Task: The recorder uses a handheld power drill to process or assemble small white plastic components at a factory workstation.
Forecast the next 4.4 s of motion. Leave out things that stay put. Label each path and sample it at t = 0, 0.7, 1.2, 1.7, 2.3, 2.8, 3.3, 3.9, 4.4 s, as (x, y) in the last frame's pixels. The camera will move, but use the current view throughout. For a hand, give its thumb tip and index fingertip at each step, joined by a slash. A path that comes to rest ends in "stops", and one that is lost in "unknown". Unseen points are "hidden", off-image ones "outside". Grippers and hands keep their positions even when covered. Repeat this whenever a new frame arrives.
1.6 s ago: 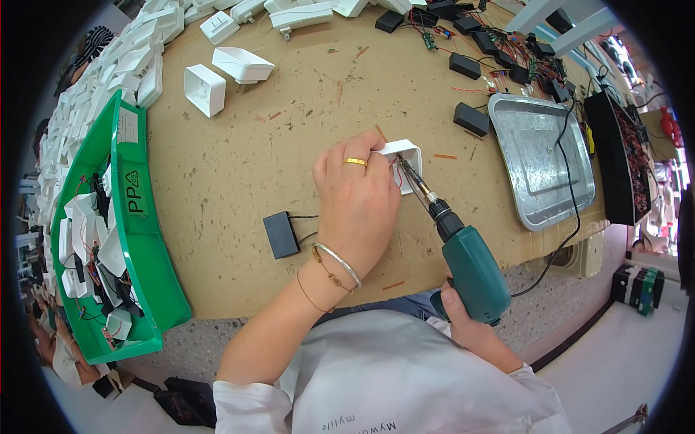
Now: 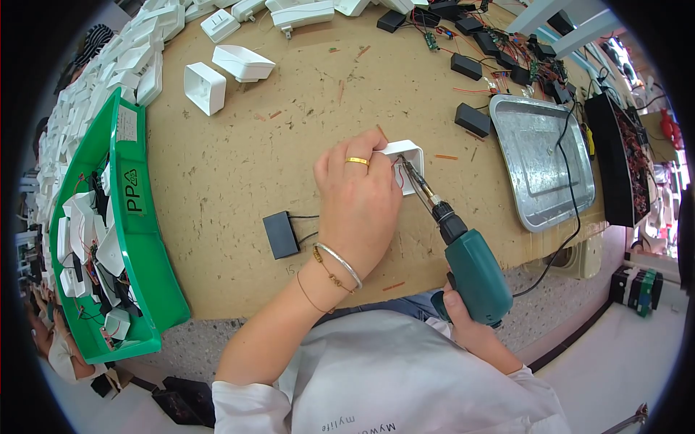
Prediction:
green soldering gun: (477, 273) (478, 272) (477, 272) (489, 282) (525, 260) (501, 214) (492, 211) (492, 217) (534, 224)
white plastic housing with wires: (403, 167) (403, 167) (403, 168) (402, 168) (393, 173) (69, 199) (57, 237) stops
black box module with wires: (281, 234) (281, 234) (281, 234) (281, 234) (281, 234) (147, 234) hidden hidden hidden
empty white plastic housing: (204, 88) (204, 88) (204, 88) (204, 88) (204, 88) (204, 88) (204, 88) (245, 144) (376, 210)
left hand: (385, 178)/(383, 177) (383, 177)/(383, 175) (385, 177)/(383, 175) (384, 178)/(385, 176) (382, 208)/(380, 154) (73, 214)/(68, 206) (154, 98)/(120, 80) (266, 158)/(232, 109) (397, 194)/(396, 138)
right hand: (439, 296)/(449, 272) (441, 293)/(451, 271) (439, 293)/(450, 272) (450, 305)/(455, 272) (494, 289)/(483, 251) (493, 245)/(478, 211) (486, 242)/(468, 209) (486, 248)/(461, 217) (525, 252)/(498, 220)

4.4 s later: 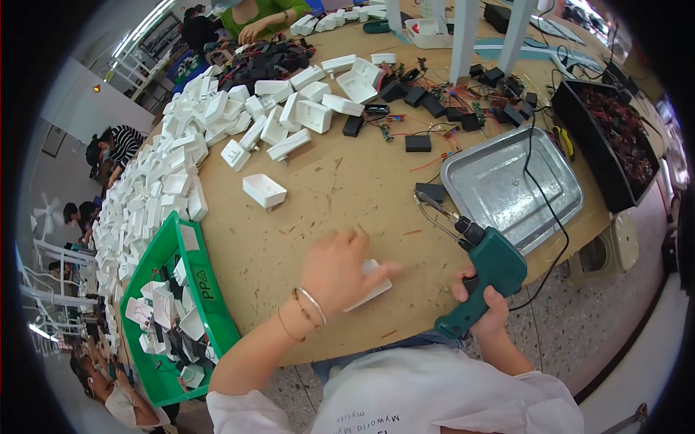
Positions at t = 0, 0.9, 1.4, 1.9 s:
green soldering gun: (497, 261) (516, 255) (513, 257) (510, 254)
black box module with wires: (430, 192) (320, 242) (315, 257) (286, 272)
left hand: (382, 269)/(371, 229) (331, 247)/(331, 219) (329, 260)/(320, 253) (280, 252)/(283, 248)
right hand: (489, 289)/(467, 267) (512, 279)/(486, 258) (508, 276)/(483, 257) (504, 276)/(480, 256)

